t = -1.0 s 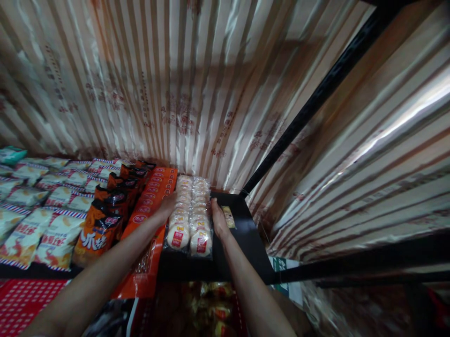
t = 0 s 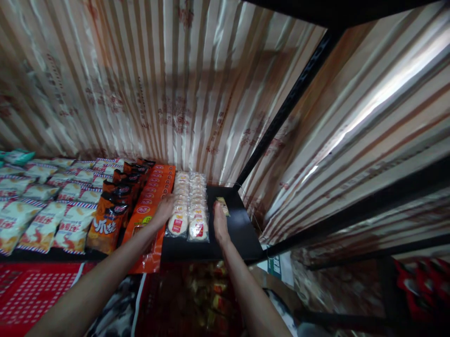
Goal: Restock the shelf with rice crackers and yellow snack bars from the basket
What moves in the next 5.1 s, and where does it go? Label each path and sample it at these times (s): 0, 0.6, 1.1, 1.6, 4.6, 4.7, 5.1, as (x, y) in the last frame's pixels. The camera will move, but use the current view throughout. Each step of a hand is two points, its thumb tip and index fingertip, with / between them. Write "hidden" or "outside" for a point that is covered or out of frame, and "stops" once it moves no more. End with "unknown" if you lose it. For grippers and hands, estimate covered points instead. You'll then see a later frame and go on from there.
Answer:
left hand: (173, 198)/(177, 198) (185, 256)/(189, 239) (186, 257)/(188, 240) (186, 267)/(191, 249) unknown
right hand: (217, 207)/(214, 203) (199, 248)/(195, 234) (199, 248)/(195, 231) (199, 249)/(195, 233) (178, 312)/(172, 296) stops

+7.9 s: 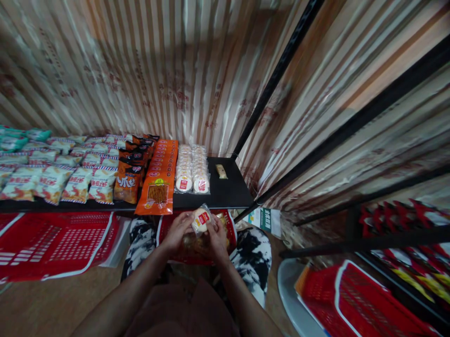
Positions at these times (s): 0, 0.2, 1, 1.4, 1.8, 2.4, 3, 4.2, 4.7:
clear packet of round rice crackers with a red label: (202, 219) (203, 218) (198, 221) (195, 222) (194, 220) (192, 203) (186, 191) (183, 188) (184, 188)
left hand: (196, 216)/(196, 215) (202, 223)/(198, 216) (195, 221)/(198, 216) (193, 220)/(197, 216) (191, 215)/(190, 204) (183, 208)/(184, 199) (183, 211)/(187, 199) (186, 211)/(187, 199) (188, 212)/(186, 199)
right hand: (208, 221)/(210, 216) (209, 222)/(210, 220) (199, 227)/(205, 211) (201, 223)/(201, 216) (199, 219)/(200, 218) (197, 204)/(198, 204) (193, 193)/(192, 192) (195, 195)/(193, 186) (197, 188)/(201, 177)

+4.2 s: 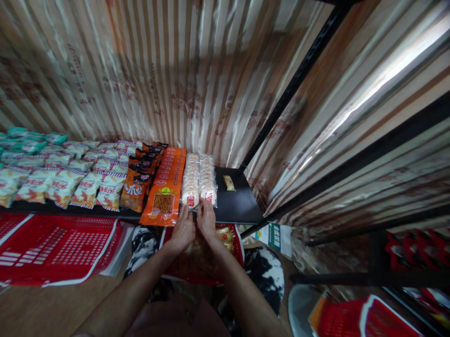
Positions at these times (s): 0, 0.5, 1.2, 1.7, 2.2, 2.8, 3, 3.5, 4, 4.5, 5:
left hand: (191, 224)/(193, 211) (194, 225)/(192, 211) (193, 222)/(195, 210) (194, 204)/(193, 194) (194, 194)/(190, 185) (194, 195)/(191, 186) (194, 195)/(192, 185) (194, 195)/(190, 186) (194, 195)/(191, 185) (195, 195)/(192, 185) (199, 197)/(200, 192)
right hand: (201, 207)/(200, 198) (204, 200)/(208, 189) (199, 202)/(205, 190) (199, 202)/(205, 190) (200, 202)/(205, 190) (201, 201)/(205, 189) (205, 199)/(210, 188) (209, 199)/(214, 190) stops

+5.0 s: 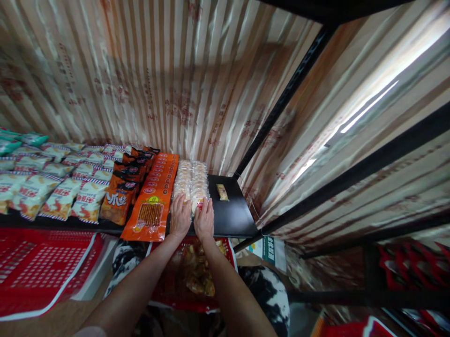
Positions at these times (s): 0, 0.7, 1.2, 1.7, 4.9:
left hand: (189, 208)/(191, 202) (184, 227)/(187, 216) stops
right hand: (199, 209)/(205, 198) (199, 208)/(204, 199) (199, 209)/(206, 198) (204, 211)/(212, 201) (171, 274)/(167, 270)

